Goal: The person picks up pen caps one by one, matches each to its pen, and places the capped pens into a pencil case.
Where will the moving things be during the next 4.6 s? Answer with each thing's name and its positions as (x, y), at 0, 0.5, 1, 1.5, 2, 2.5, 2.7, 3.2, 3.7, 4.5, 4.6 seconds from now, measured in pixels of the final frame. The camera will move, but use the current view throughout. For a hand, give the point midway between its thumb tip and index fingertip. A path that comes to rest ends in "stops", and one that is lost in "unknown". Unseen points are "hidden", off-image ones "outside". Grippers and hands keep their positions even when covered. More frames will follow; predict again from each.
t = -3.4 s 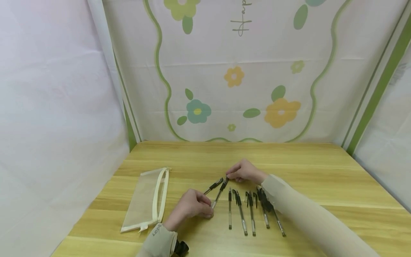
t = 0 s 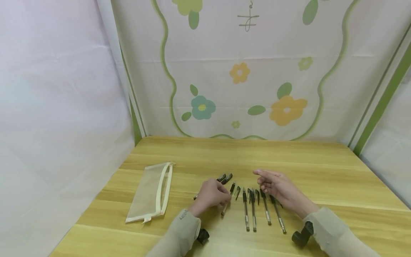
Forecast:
clear pen with black grip: (228, 199) (225, 194) (220, 182) (221, 181) (221, 182) (221, 183) stops
pen cap with black clip: (238, 192) (238, 192) (238, 192) (238, 192) (237, 192) (237, 191) (237, 192) (235, 189) (233, 183) (239, 177) (240, 176)
left hand: (231, 200) (227, 195) (222, 183) (222, 183) (222, 184) (222, 184) (222, 184) stops
right hand: (258, 174) (252, 178) (242, 183) (240, 184) (236, 192) (235, 193) (235, 193) (234, 192) (233, 189) (237, 181) (238, 180)

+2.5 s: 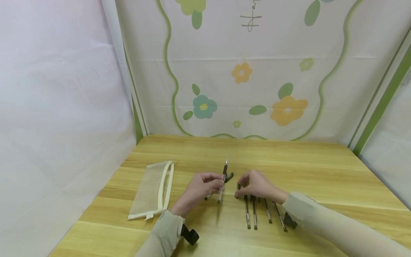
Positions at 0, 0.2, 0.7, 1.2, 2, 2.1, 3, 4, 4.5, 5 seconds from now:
clear pen with black grip: (223, 181) (223, 181) (223, 181) (222, 182) (224, 184) (224, 184) (227, 188) (232, 188) (234, 189) (230, 184)
pen cap with black clip: (238, 190) (238, 190) (237, 187) (235, 181) (241, 175) (241, 175) (253, 172) (248, 173) (246, 174) (245, 175)
left hand: (224, 183) (224, 183) (224, 183) (224, 183) (224, 186) (225, 186) (228, 189) (232, 191) (233, 193) (230, 188)
right hand: (237, 192) (236, 192) (235, 191) (234, 187) (239, 179) (239, 179) (253, 169) (249, 171) stops

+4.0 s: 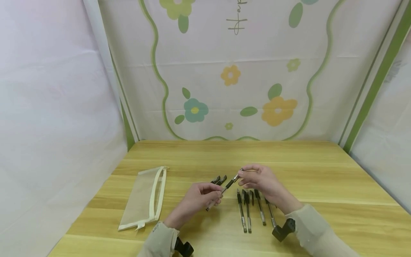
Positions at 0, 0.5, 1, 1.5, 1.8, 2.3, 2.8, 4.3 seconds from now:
pen cap with black clip: (239, 176) (236, 177) (236, 178) (237, 181) (235, 184) (234, 184) (236, 181) (231, 176)
left hand: (223, 194) (224, 197) (221, 191) (224, 198) (223, 197) (222, 199) (225, 194) (216, 205)
right hand: (240, 174) (237, 175) (239, 175) (239, 180) (239, 184) (237, 185) (240, 180) (234, 175)

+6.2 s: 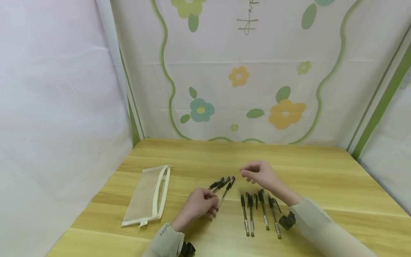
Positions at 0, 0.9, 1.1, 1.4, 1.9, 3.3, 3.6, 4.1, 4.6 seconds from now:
clear pen with black grip: (245, 214) (245, 214) (245, 214) (245, 214) (237, 211) (231, 207) (231, 206) (228, 200) (221, 187)
left hand: (219, 203) (243, 209) (244, 204) (246, 210) (240, 208) (232, 211) (231, 208) (229, 202) (221, 190)
right hand: (241, 173) (260, 180) (261, 180) (261, 181) (262, 182) (261, 183) stops

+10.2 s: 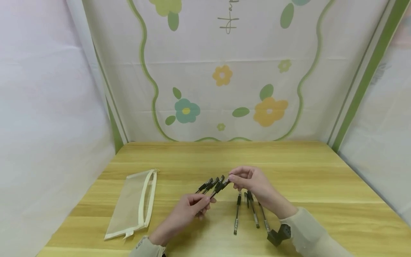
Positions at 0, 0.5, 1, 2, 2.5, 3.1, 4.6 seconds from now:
clear pen with black grip: (211, 196) (208, 197) (209, 197) (221, 192) (222, 197) (224, 194) (224, 194)
left hand: (213, 204) (210, 202) (209, 203) (217, 211) (217, 217) (218, 206) (241, 208)
right hand: (229, 179) (229, 182) (228, 184) (233, 176) (232, 182) (236, 177) (263, 182)

